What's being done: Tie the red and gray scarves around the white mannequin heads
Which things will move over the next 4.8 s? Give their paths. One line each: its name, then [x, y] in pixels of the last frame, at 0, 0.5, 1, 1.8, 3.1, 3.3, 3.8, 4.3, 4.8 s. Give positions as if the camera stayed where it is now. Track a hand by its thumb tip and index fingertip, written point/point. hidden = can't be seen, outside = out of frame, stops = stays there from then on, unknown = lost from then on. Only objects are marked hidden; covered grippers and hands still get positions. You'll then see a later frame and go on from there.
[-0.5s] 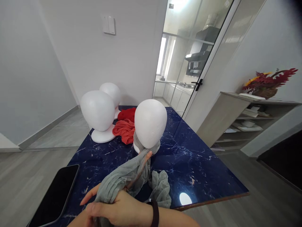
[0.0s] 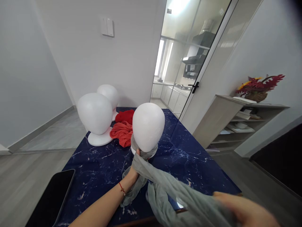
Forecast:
gray scarf: [158, 183] [138, 132] [141, 159] [142, 159] [143, 173] [143, 174] [150, 175] [149, 169] [149, 165]
left hand: [139, 150]/[150, 151] [141, 150]/[147, 150] [149, 158]/[147, 151] [147, 153]/[147, 152] [137, 163]/[146, 160] [140, 167]/[149, 166] [144, 173]/[147, 168] [155, 179]/[151, 182] [145, 182]/[144, 176]

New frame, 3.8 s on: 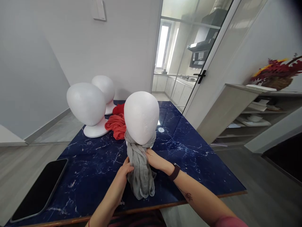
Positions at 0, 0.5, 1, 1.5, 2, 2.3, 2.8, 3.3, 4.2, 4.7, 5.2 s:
gray scarf: [140, 167] [139, 161] [139, 157] [141, 166] [145, 166] [149, 153] [147, 153] [151, 153] [145, 157] stops
left hand: [133, 165]/[138, 160] [143, 172]/[140, 175] [132, 174]/[133, 168] [124, 182]/[137, 173] [134, 177]/[147, 164] [143, 168]/[150, 153] [139, 161]/[140, 152] [151, 166]/[152, 155] [140, 158]/[138, 152] [144, 154]/[141, 153] [142, 156]/[139, 155]
right hand: [139, 150]/[133, 156] [139, 148]/[133, 158] [146, 168]/[143, 168] [151, 165]/[150, 156] [141, 168]/[140, 171] [146, 157]/[139, 159] [143, 156]/[140, 154] [153, 155]/[145, 158] [142, 151]/[140, 145] unknown

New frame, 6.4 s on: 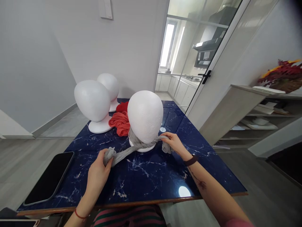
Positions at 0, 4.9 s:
gray scarf: [140, 146] [167, 110]
left hand: [115, 157]/[113, 153] [143, 146]/[144, 150]
right hand: [160, 139]/[159, 137] [173, 115]/[173, 115]

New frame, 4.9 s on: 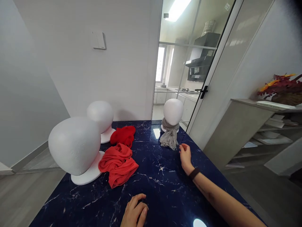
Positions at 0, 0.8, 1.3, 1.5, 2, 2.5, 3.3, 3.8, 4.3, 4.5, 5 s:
white mannequin head: [75, 147] [75, 147] [75, 147] [75, 147] [75, 147] [75, 147] [76, 146] [79, 142] [112, 150] [127, 158] [125, 157]
coral red scarf: [118, 163] [118, 163] [118, 163] [118, 163] [118, 163] [118, 165] [155, 182] [149, 187] [159, 163] [161, 161] [159, 164]
left hand: [146, 208]/[149, 211] [136, 206]/[139, 208] [131, 199]/[131, 202] [126, 194]/[129, 196] [125, 181]/[127, 181] [120, 180]/[115, 169] [102, 177]/[93, 173] [98, 164]/[75, 162] [126, 178]/[107, 168] [132, 185]/[117, 171] [137, 185]/[121, 169]
right hand: [179, 144]/[179, 144] [136, 212]/[131, 207] [139, 212]/[134, 203] [138, 216]/[137, 218] [139, 212]/[140, 218] [139, 211]/[141, 219] [155, 188]/[149, 179] [145, 217]/[141, 192] [164, 179]/[160, 171] [165, 176]/[163, 166] [150, 189]/[158, 176]

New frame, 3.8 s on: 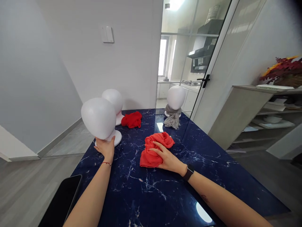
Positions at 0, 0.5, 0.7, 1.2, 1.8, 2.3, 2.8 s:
white mannequin head: [99, 119] [126, 121] [139, 126] stops
coral red scarf: [156, 148] [163, 136] [165, 134] [163, 135] [193, 145] [186, 179] [170, 158]
left hand: [115, 136]/[97, 134] [138, 143]/[123, 136] [143, 147]/[131, 137] [147, 148]/[133, 137] [158, 178]/[153, 162] [122, 187]/[125, 182] [108, 182]/[110, 179]
right hand: [154, 165]/[150, 150] [168, 147]/[165, 141] [168, 144]/[167, 137] [157, 152]/[163, 143] [183, 155]/[183, 148] [168, 221]/[157, 201] [213, 139]/[208, 135]

